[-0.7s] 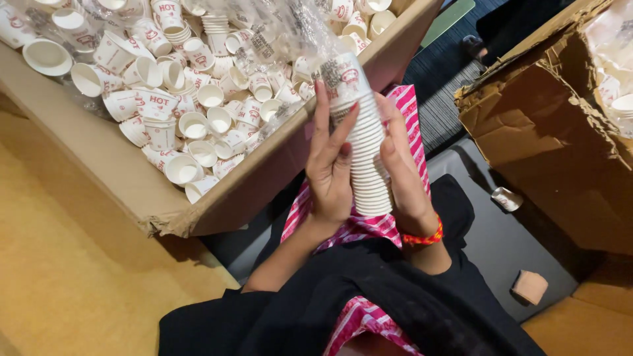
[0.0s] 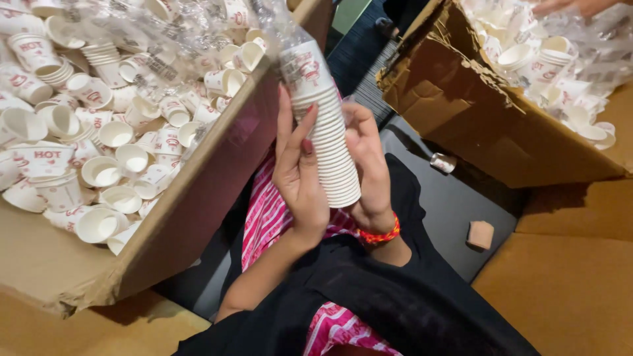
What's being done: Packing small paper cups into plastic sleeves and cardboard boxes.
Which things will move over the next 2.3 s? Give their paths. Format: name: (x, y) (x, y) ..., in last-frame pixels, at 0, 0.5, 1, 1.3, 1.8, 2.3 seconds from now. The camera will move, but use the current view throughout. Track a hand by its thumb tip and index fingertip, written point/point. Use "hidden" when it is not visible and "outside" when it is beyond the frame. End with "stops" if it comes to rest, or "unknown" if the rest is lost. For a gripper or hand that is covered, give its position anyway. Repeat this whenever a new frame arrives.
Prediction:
stack of white paper cups: (321, 126) (380, 100) (359, 116) (356, 125) (348, 150) (324, 155)
clear printed plastic sleeve: (290, 42) (380, 42) (350, 88) (345, 111) (335, 138) (309, 149)
left hand: (309, 140)/(318, 113) (362, 114)/(375, 97) (344, 149)/(352, 139) (361, 172)/(366, 166) (330, 145)/(326, 144) (335, 163)/(334, 158)
right hand: (351, 135)/(344, 103) (414, 114)/(410, 113) (396, 116)/(397, 119) (397, 119)/(398, 124) (341, 191)/(358, 137) (345, 173)/(342, 145)

